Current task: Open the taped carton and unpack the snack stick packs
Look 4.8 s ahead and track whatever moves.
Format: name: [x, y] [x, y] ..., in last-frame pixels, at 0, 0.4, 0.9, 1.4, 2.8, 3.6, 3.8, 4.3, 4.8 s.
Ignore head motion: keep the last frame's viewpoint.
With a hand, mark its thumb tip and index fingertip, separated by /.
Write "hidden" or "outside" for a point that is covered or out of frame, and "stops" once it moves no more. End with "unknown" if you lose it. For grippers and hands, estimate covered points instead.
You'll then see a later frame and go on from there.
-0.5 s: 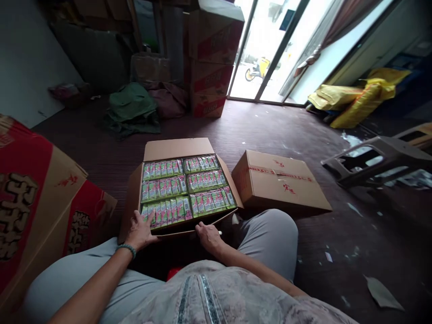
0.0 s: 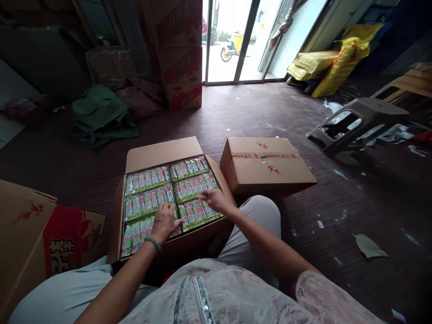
green snack stick pack: [199, 212] [199, 212] [198, 212] [200, 215] [201, 208] [178, 211] [181, 208] [185, 208] [184, 213]
small utility knife: [201, 196] [219, 179] [203, 200] [208, 210] hidden hidden hidden hidden hidden
left hand: [182, 217]/[175, 209] [200, 213]/[187, 204] [195, 206]/[191, 209] [196, 220]/[192, 218] [191, 224]/[188, 203] [161, 233]/[147, 214] [165, 231]/[146, 215] [157, 233]/[147, 216] [152, 238]/[150, 217]
right hand: [199, 196]/[201, 198] [217, 178]/[217, 179] [210, 198]/[210, 198] [214, 209]/[215, 211] [222, 210]/[218, 200] [177, 214]/[177, 214] [161, 219]/[164, 219] [154, 228]/[152, 224] [207, 193]/[206, 196]

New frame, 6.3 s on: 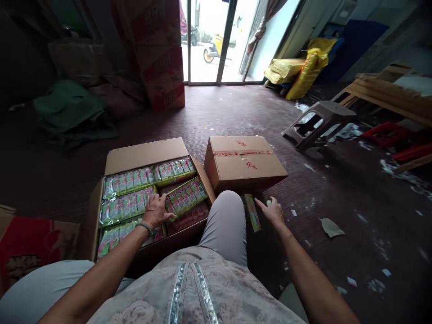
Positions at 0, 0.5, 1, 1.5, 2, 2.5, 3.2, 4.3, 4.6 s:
green snack stick pack: [185, 197] [177, 201] [185, 206] [160, 204] [140, 217] [140, 219] [143, 222] [144, 223] [137, 224]
small utility knife: [271, 200] [179, 185] [208, 204] [176, 199] hidden hidden hidden hidden hidden
left hand: [175, 210]/[165, 194] [172, 205]/[163, 197] [181, 207]/[178, 195] [148, 226]/[140, 205] [132, 235]/[118, 221] [131, 239]/[120, 223] [130, 241]/[121, 224] [133, 241]/[125, 222] [131, 240]/[124, 221]
right hand: [258, 199]/[270, 197] [187, 189]/[185, 190] [208, 203]/[207, 206] [183, 204]/[181, 207] [124, 235]/[128, 232] [164, 200]/[164, 201] [175, 197]/[176, 198] [171, 200]/[173, 199] [164, 204]/[166, 203]

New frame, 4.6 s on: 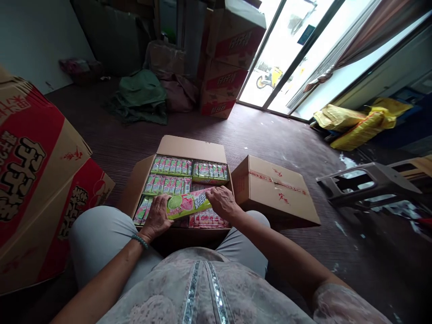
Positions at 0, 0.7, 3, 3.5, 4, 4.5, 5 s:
green snack stick pack: [190, 204] [195, 205] [274, 236] stops
green snack stick pack: [143, 211] [143, 211] [167, 211] [170, 211] [184, 212] [200, 214] [200, 215]
small utility knife: hidden hidden [192, 206] [199, 205] [223, 206] [196, 207] hidden
left hand: [170, 215]/[172, 197] [169, 216]/[173, 198] [157, 197]/[146, 195] [157, 192]/[145, 193] unknown
right hand: [209, 197]/[208, 197] [227, 196]/[226, 197] [182, 205]/[187, 209] [193, 204]/[197, 209] [222, 190]/[220, 201] [199, 209]/[198, 210] [200, 214]/[199, 215]

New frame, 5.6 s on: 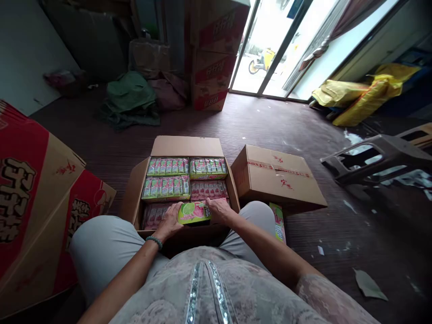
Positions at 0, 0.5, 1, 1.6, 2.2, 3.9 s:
green snack stick pack: [200, 212] [286, 189] [306, 235] [277, 220] stops
green snack stick pack: [166, 187] [169, 187] [180, 203] [198, 214] [201, 214] [293, 231]
small utility knife: hidden [311, 198] [325, 236] hidden hidden hidden
left hand: [185, 223]/[185, 203] [173, 181]/[159, 177] [180, 197]/[169, 194] [188, 228]/[184, 206] [179, 223]/[182, 207] [177, 174]/[172, 168]
right hand: [213, 223]/[208, 203] [295, 200]/[303, 202] [309, 227]/[317, 238] [209, 209]/[209, 210] [211, 211]/[209, 213] [287, 216]/[293, 225]

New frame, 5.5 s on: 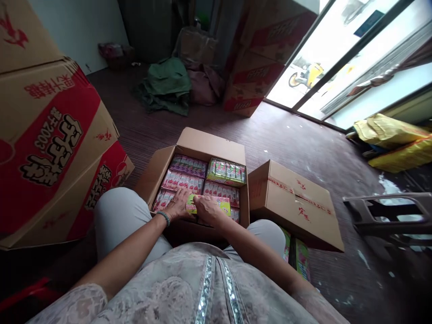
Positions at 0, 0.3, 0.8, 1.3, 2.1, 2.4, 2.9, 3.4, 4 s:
green snack stick pack: [211, 206] [210, 206] [210, 207] [217, 202] [298, 258] [295, 253] [301, 251] [305, 263] [305, 263]
green snack stick pack: [227, 172] [227, 172] [227, 172] [227, 172] [228, 172] [224, 172] [224, 185] [224, 187] [218, 202]
small utility knife: hidden hidden hidden hidden [312, 280] [292, 260] [303, 249] [275, 226] hidden
left hand: [192, 215]/[192, 196] [191, 212]/[193, 198] [191, 213]/[194, 196] [192, 206]/[191, 186] [224, 170]/[222, 158] [222, 173]/[220, 157] [218, 190]/[216, 172] [217, 196]/[216, 180] [202, 211]/[208, 191]
right hand: [198, 204]/[197, 204] [193, 208]/[192, 206] [240, 208]/[239, 210] [228, 209]/[230, 197] [298, 266]/[305, 279] [287, 252]/[290, 256] [299, 245]/[303, 246] [274, 223]/[274, 218] [226, 208]/[224, 208]

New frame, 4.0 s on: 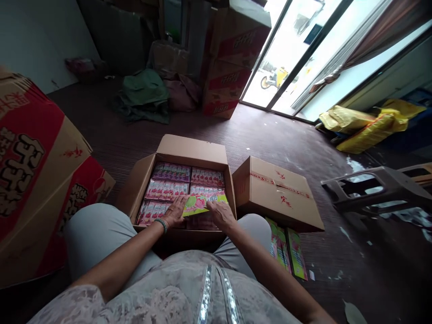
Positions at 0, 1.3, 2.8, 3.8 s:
green snack stick pack: [205, 204] [199, 207] [309, 257] [309, 257]
pink snack stick pack: [166, 190] [166, 190] [180, 184] [205, 202]
left hand: [188, 216]/[193, 195] [183, 218]/[184, 197] [191, 183]/[182, 171] [185, 215]/[183, 202]
right hand: [210, 208]/[208, 208] [210, 213]/[207, 198] [281, 245]/[283, 249] [186, 209]/[187, 210]

